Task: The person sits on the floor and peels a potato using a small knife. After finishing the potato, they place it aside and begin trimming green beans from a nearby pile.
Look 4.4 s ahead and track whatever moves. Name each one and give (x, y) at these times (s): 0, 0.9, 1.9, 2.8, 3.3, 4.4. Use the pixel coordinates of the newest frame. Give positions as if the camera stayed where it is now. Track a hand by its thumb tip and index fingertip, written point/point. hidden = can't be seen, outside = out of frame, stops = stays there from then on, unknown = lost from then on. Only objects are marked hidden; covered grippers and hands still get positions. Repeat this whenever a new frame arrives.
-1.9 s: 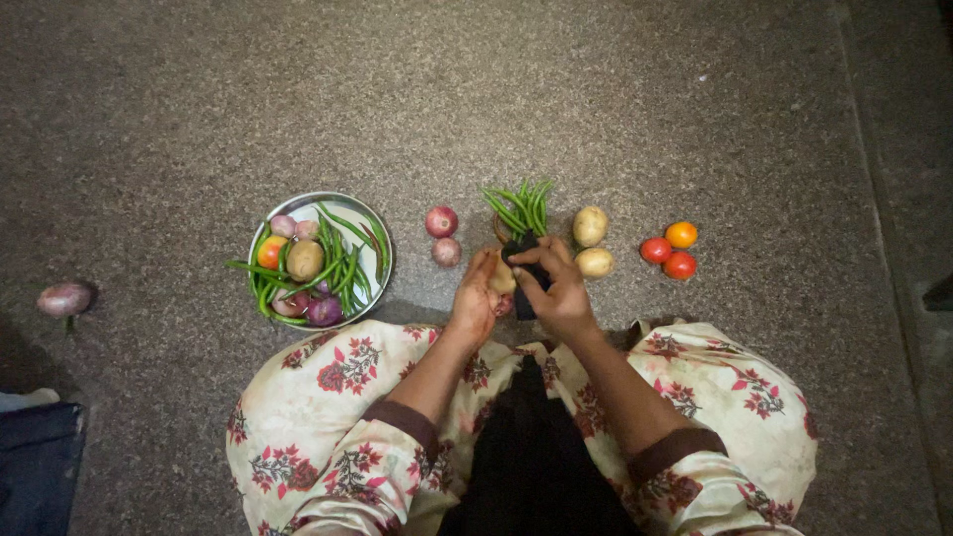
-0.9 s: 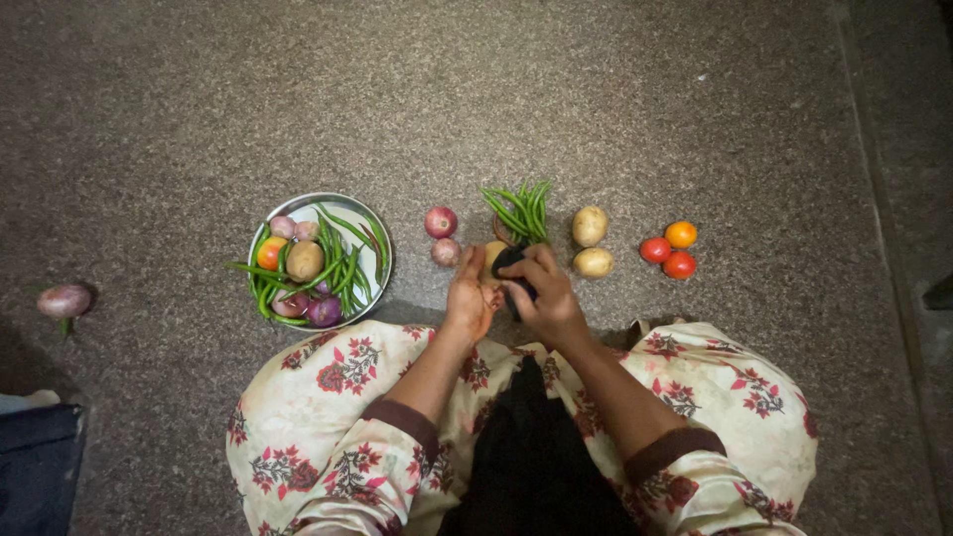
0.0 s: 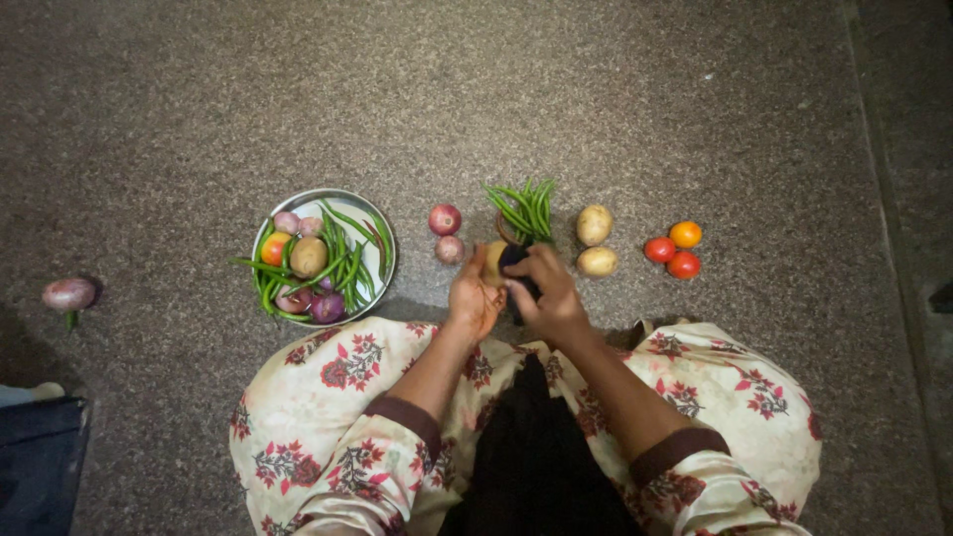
light brown potato: (496, 262) (504, 277) (504, 285) (500, 283) (500, 284) (508, 274)
left hand: (475, 246)/(496, 250) (488, 254)/(505, 259) (494, 258)/(507, 265) (489, 257)/(500, 264) (484, 259)/(499, 254) (491, 255)/(500, 255)
right hand: (508, 285)/(515, 269) (524, 272)/(531, 262) (522, 266)/(524, 260) (520, 274)/(518, 262) (509, 289)/(507, 271) (522, 270)/(524, 256)

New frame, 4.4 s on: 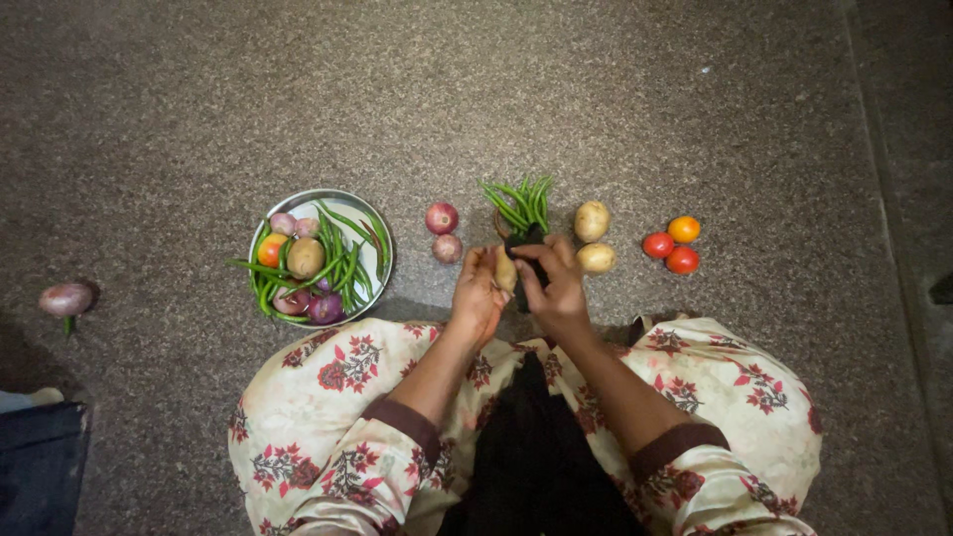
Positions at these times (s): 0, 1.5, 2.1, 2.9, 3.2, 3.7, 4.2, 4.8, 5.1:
dark scouring pad: (527, 268) (521, 276) (506, 262) (526, 272) (506, 261) (525, 275) (500, 264) (522, 273) (500, 264)
left hand: (487, 250)/(496, 250) (477, 243)/(503, 247) (471, 244)/(496, 245) (480, 244)/(505, 249) (474, 241)/(497, 244) (479, 243)/(504, 249) (469, 243)/(492, 245) stops
right hand: (518, 266)/(519, 251) (518, 266)/(517, 255) (497, 284)/(492, 270) (523, 260)/(525, 250) (497, 288)/(494, 272) (522, 257)/(521, 253) (498, 291)/(487, 276) (519, 259)/(521, 253) (490, 292)/(487, 275)

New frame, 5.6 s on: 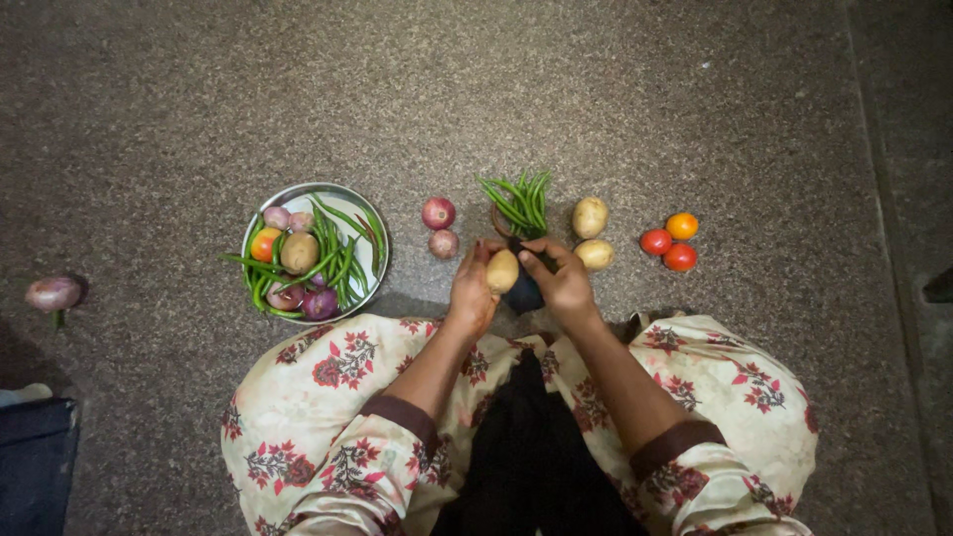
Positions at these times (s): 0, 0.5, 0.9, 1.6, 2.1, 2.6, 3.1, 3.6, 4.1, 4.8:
dark scouring pad: (526, 275) (505, 260) (520, 274) (525, 272) (530, 267) (535, 265) (538, 264) (543, 261) (536, 259) (530, 258)
left hand: (476, 242)/(501, 249) (472, 243)/(491, 246) (475, 241)/(497, 248) (489, 253)/(499, 254) (495, 252)/(513, 252) (498, 253)/(513, 242) (501, 254)/(515, 241) (504, 253)/(521, 239) (501, 251)/(513, 235) (496, 250)/(512, 235)
right hand: (521, 255)/(521, 249) (498, 285)/(492, 267) (515, 266)/(514, 253) (518, 269)/(519, 255) (523, 261)/(523, 250) (530, 258)/(533, 246) (534, 251)/(535, 243) (540, 253)/(542, 243) (531, 258)/(531, 246) (523, 266)/(523, 250)

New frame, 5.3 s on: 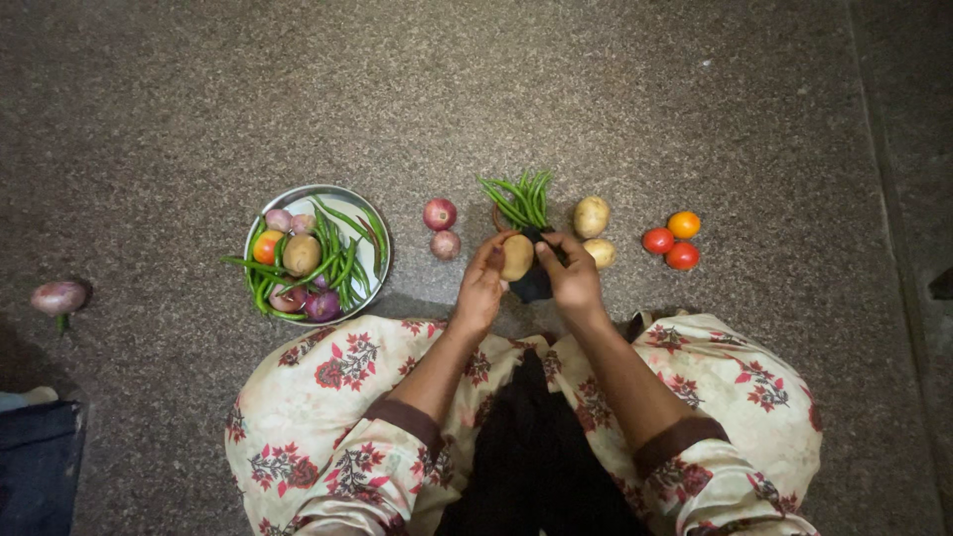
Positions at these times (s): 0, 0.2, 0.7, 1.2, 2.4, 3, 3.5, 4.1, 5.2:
left hand: (495, 249)/(513, 238) (496, 249)/(515, 236) (497, 248)/(510, 232) (498, 253)/(513, 237) (500, 252)/(513, 237) (518, 266)/(511, 237) (521, 270)/(512, 236) stops
right hand: (538, 246)/(534, 241) (539, 249)/(541, 242) (519, 265)/(518, 250) (536, 247)/(535, 241) (536, 251)/(536, 245) (538, 246)/(536, 241) (531, 252)/(532, 242) (540, 241)/(540, 236) (546, 240)/(539, 236)

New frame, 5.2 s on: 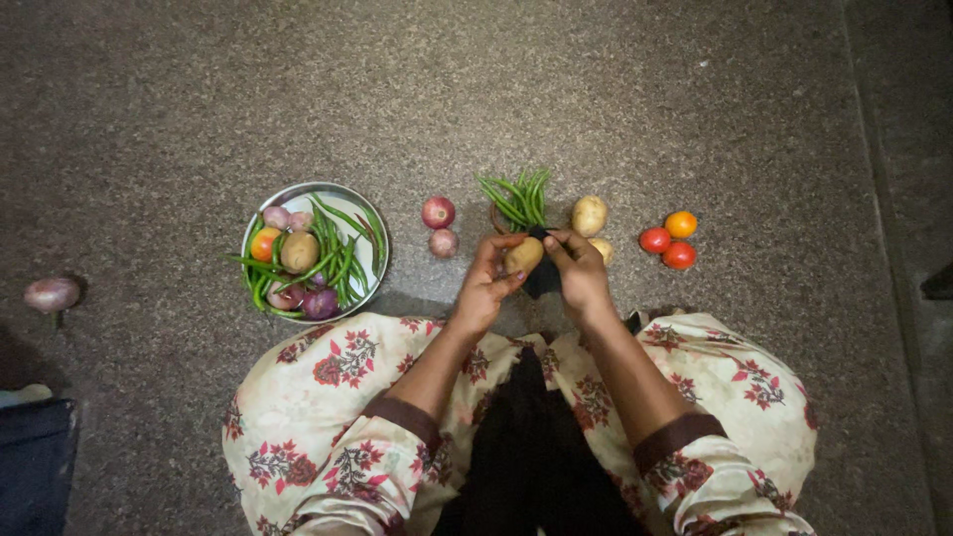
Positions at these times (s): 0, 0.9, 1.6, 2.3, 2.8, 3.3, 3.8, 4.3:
light brown potato: (523, 256) (524, 255) (518, 259) (518, 263) (517, 262) (515, 258) (503, 250) (508, 261)
dark scouring pad: (543, 264) (545, 263) (542, 257) (541, 260) (539, 263) (535, 269) (515, 256) (532, 265)
left hand: (526, 274)/(519, 241) (526, 275)/(519, 241) (521, 274)/(514, 239) (513, 253)/(519, 234) (508, 266)/(512, 238) (501, 257)/(509, 228) (484, 251)/(499, 232) (493, 254)/(506, 235)
right hand: (549, 240)/(541, 236) (550, 236)/(542, 234) (538, 243)/(539, 234) (535, 246)/(535, 238) (537, 244)/(535, 239) (538, 251)/(541, 246) (503, 282)/(502, 270) (528, 253)/(532, 244)

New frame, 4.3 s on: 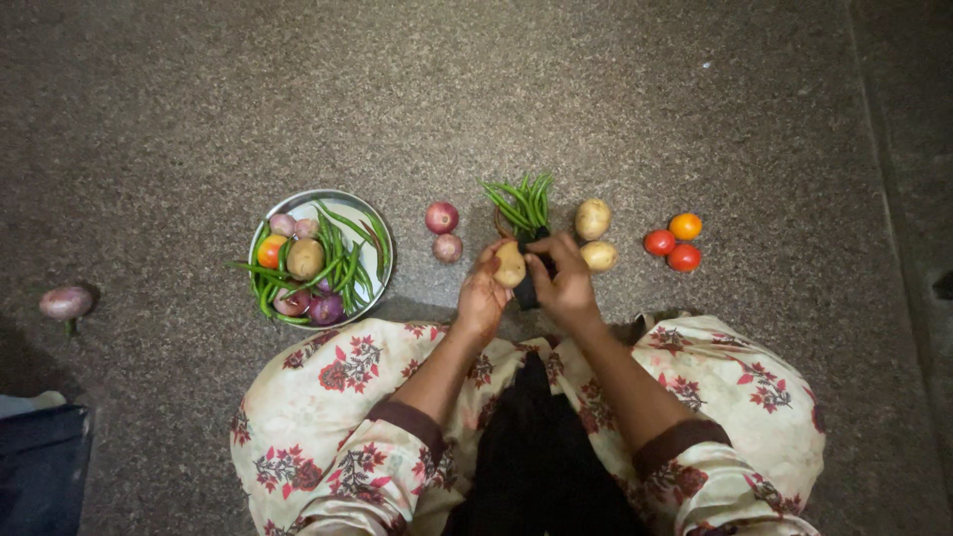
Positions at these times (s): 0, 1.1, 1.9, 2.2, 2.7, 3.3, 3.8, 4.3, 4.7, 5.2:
dark scouring pad: (532, 268) (531, 267) (532, 269) (530, 269) (529, 272) (507, 267) (537, 275) (516, 264) (519, 262) (532, 269)
right hand: (527, 257)/(532, 247) (526, 261)/(526, 250) (525, 262)/(529, 252) (526, 262)/(528, 253) (526, 264)/(527, 254) (501, 293)/(498, 277) (532, 257)/(532, 252) (503, 285)/(504, 270) (513, 282)/(511, 270) (528, 263)/(532, 253)

